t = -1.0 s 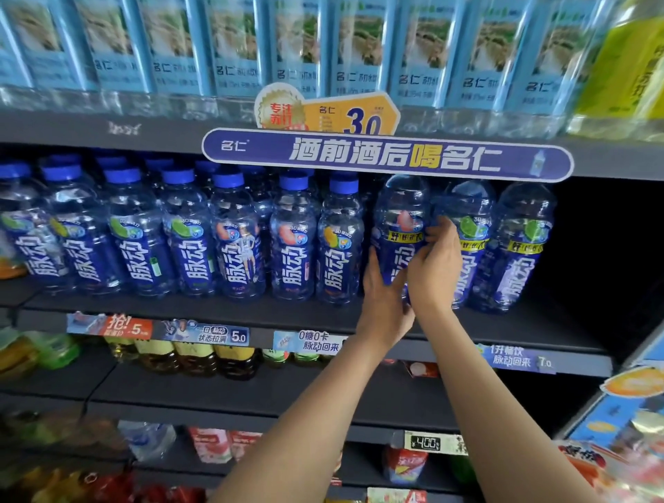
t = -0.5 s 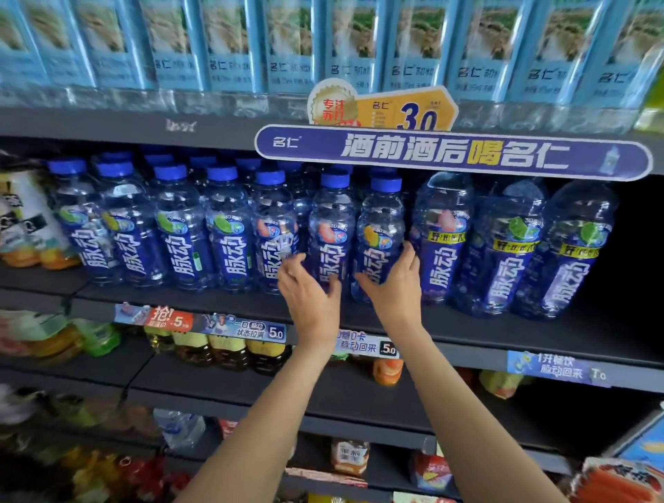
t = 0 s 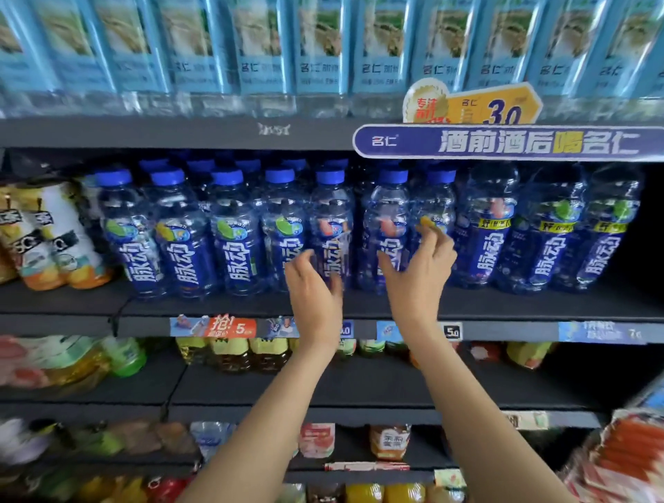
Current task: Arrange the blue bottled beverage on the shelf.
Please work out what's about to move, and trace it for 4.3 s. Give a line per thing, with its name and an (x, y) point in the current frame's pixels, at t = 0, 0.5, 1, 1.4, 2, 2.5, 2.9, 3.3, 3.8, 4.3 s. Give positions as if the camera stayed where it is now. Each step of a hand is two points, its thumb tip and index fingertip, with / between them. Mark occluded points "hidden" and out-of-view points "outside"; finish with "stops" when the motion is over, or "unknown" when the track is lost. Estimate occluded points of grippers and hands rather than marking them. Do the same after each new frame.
left hand: (330, 269)/(311, 249) (325, 283)/(317, 242) (283, 268)/(268, 249) (243, 268)/(213, 255) (251, 269)/(218, 257) (212, 281)/(188, 260) (209, 285)/(190, 260) (259, 270)/(217, 254) (258, 269)/(219, 256) (205, 268)/(165, 259)
right hand: (384, 249)/(420, 227) (332, 246)/(359, 230) (323, 251)/(359, 241) (312, 258)/(338, 241) (290, 260)/(311, 241) (281, 263)/(302, 242) (283, 266)/(306, 241) (271, 272)/(306, 266) (280, 268)/(319, 265) (316, 251)/(365, 248)

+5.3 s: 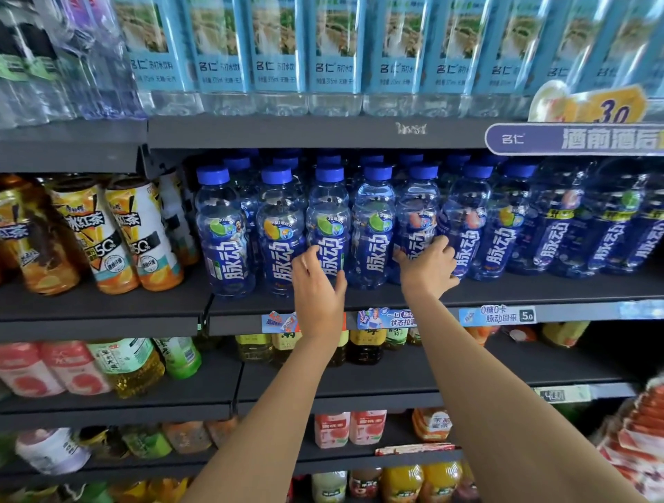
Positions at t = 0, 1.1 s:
left hand: (339, 267)/(316, 247) (421, 275)/(414, 249)
right hand: (398, 247)/(431, 246) (491, 235)/(523, 234)

